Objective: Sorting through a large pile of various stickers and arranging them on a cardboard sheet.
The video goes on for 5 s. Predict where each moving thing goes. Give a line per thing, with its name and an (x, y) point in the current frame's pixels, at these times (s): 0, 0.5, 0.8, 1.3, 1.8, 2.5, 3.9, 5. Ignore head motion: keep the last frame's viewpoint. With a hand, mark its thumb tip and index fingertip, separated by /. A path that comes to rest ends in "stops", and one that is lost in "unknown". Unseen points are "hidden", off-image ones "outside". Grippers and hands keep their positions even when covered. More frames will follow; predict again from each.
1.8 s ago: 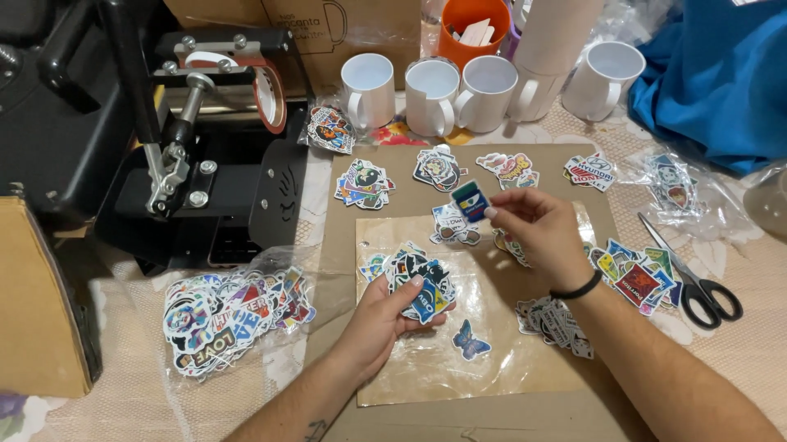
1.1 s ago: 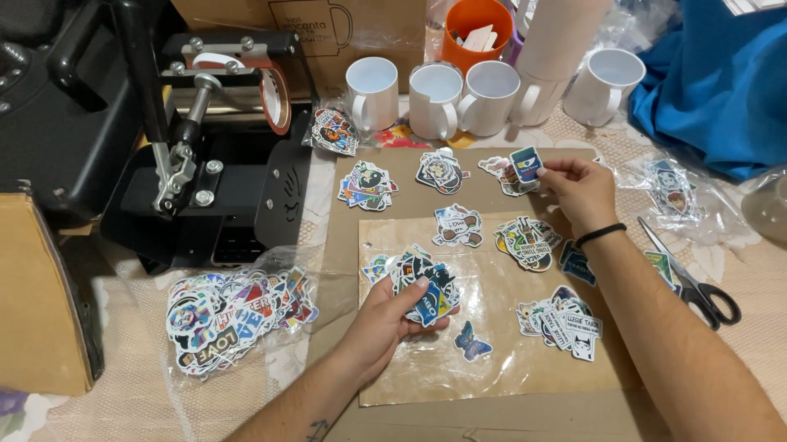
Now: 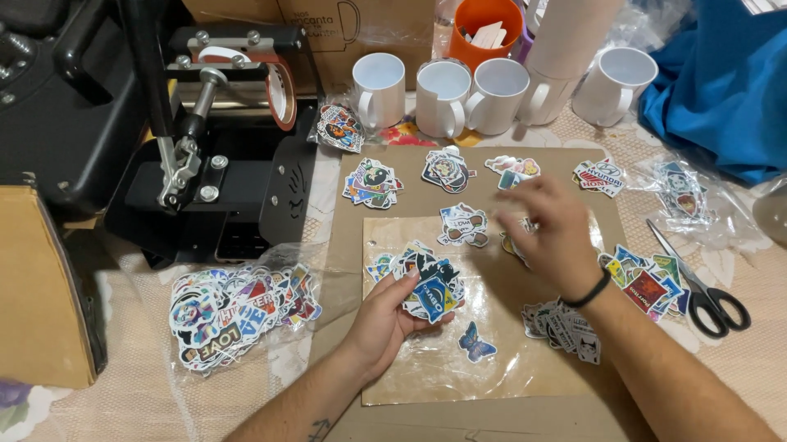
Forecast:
stack of assorted stickers: (429, 285) (418, 278) (428, 279) (432, 282) (421, 279) (381, 246) (417, 266) (429, 287)
blue sticker with white lettering: (432, 298) (427, 300) (447, 320) (676, 302) (670, 297) (670, 297) hidden hidden
black silhouette sticker: (441, 271) (437, 273) (435, 274) (443, 280) (431, 277) (371, 177) stops
green and yellow sticker: hidden hidden (434, 298) hidden hidden (373, 255) (660, 283) (690, 297)
round white sticker with black lettering: hidden hidden hidden hidden hidden (404, 237) (435, 265) (449, 292)
EN SHOCK lettering sticker: hidden hidden hidden hidden hidden hidden (397, 264) (414, 285)
left hand: (417, 273)/(429, 271) (417, 277)/(426, 273) (415, 272)/(424, 272) (445, 301)/(434, 291) (437, 300)/(428, 279) (401, 261)/(389, 242) (427, 278)/(417, 266) (445, 309)/(440, 284)
right hand: (496, 210)/(495, 197) (437, 297)/(441, 282) (459, 315)/(455, 314) (676, 314)/(692, 286) (453, 301)/(434, 270) (384, 165)/(387, 150) (683, 287)/(679, 275) (476, 297)/(461, 280)

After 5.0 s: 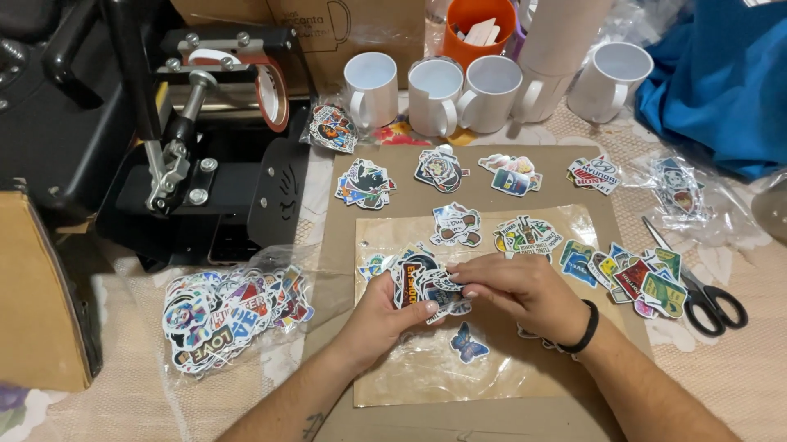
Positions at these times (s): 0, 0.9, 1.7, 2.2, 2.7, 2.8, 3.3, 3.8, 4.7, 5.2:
round white sticker with black lettering: (443, 290) (537, 237) stops
small blue picture sticker: hidden (440, 299) (618, 269) (621, 271) (625, 274) (626, 275) (626, 275) (626, 275) hidden hidden
dark red oval face sticker: hidden hidden (439, 288) (444, 294) (447, 296) (447, 295) (442, 288) (442, 291) (580, 248) (640, 274)
dark red oval face sticker: hidden hidden hidden hidden hidden hidden hidden hidden (439, 278) (450, 293)
left hand: (438, 307)/(435, 283) (439, 307)/(436, 285) (422, 288)/(433, 286) (429, 297)/(436, 289) (432, 306)/(432, 288) (432, 303)/(432, 287) (424, 283)/(430, 288) (426, 285)/(432, 295) (419, 277)/(417, 282) (450, 318)/(449, 296)
right hand: (468, 295)/(454, 278) (457, 304)/(452, 286) (629, 278)/(624, 261) (589, 291)/(563, 268) (552, 292)/(544, 268) (495, 311)/(489, 285) (448, 300)/(449, 277) (452, 302)/(463, 293) (596, 259)/(594, 240) (488, 310)/(484, 291)

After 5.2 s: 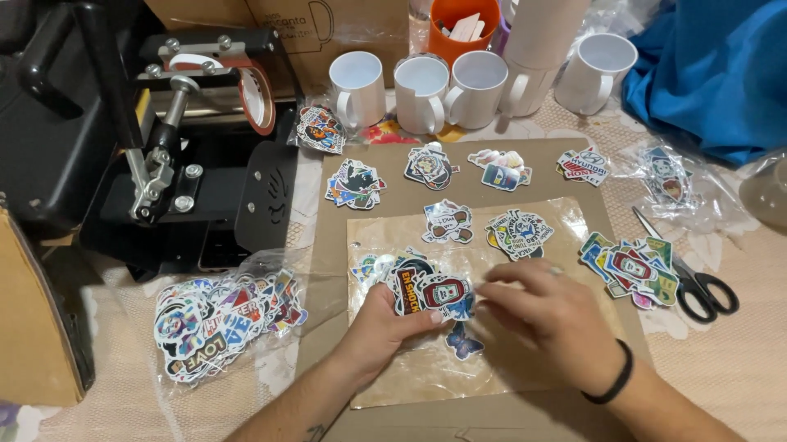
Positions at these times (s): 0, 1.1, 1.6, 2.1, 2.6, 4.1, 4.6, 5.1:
stack of assorted stickers: (424, 290) (419, 290) (417, 284) (396, 272) (399, 272) (413, 279) (416, 280) (423, 301)
dark red oval face sticker: (445, 292) (520, 263) (665, 275) stops
light blue round sticker: hidden (447, 301) (447, 295) (448, 274) (440, 223) stops
white sticker with green figure: hidden (427, 290) (427, 284) (419, 270) (421, 271) (529, 229) hidden hidden
black and white slogan sticker: hidden hidden hidden hidden hidden (441, 284) (531, 230) (533, 237)
EN SHOCK lettering sticker: (409, 290) (405, 293) (403, 288) (386, 274) (383, 274) (400, 280) (406, 276) (418, 304)
left hand: (447, 318)/(445, 295) (439, 313)/(438, 298) (438, 308)/(411, 292) (429, 292)/(424, 280) (423, 289)/(415, 279) (440, 306)/(431, 294) (429, 293)/(432, 292) (441, 318)/(423, 304)
right hand: (484, 308)/(479, 290) (537, 275)/(527, 257) (528, 300)/(536, 269) (452, 268)/(456, 262) (438, 217)/(441, 195) (443, 299)/(452, 283) (538, 239)/(541, 224) (429, 300)/(417, 284)

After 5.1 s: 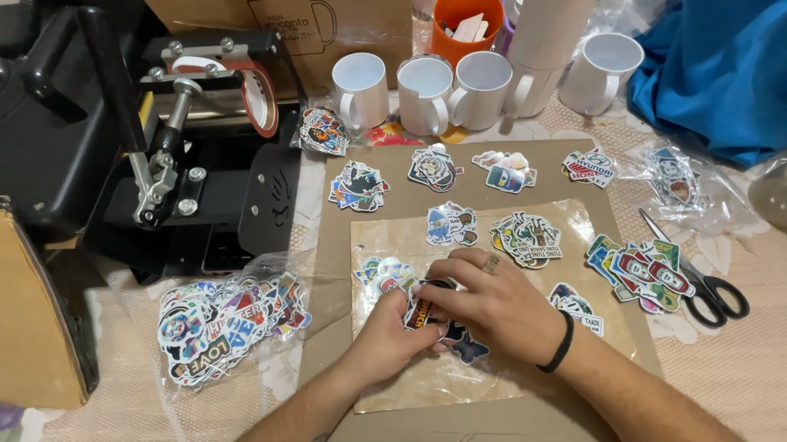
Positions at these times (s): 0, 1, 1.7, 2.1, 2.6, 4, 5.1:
stack of assorted stickers: (425, 307) (424, 293) (436, 306) (428, 305) (426, 299) (411, 282) (404, 279)
EN SHOCK lettering sticker: (422, 312) (431, 313) (669, 264) (666, 277) stops
vinyl record sticker: hidden hidden (432, 294) (427, 291) (423, 285) (450, 297) (427, 182)
left hand: (445, 325)/(426, 310) (405, 289)/(415, 294) (436, 308)/(422, 302) (432, 307)/(419, 295) (429, 301)/(411, 294) (430, 297)/(430, 289) (410, 281)/(411, 274)
right hand: (432, 308)/(420, 291) (439, 311)/(426, 295) (679, 266)/(672, 260) (593, 395)/(560, 385) outside (459, 288)/(433, 280) (437, 178)/(437, 170)

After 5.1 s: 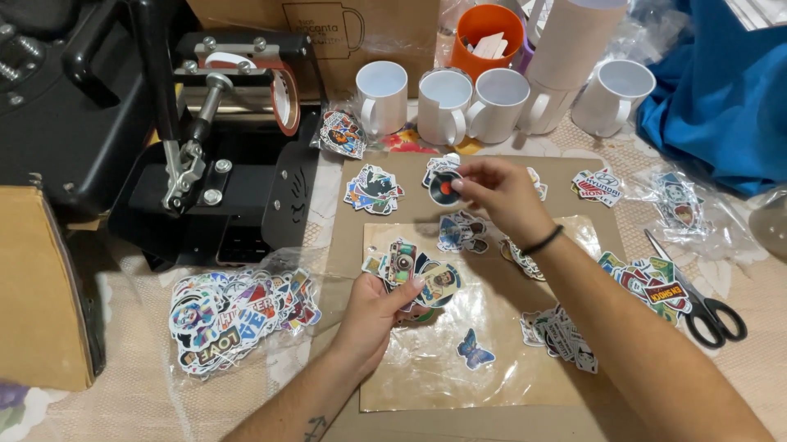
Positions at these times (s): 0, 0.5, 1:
beige portrait sticker: (440, 281) (439, 273) (499, 201)
right hand: (455, 185)/(456, 178) (448, 276)/(452, 263) (512, 206)/(506, 190)

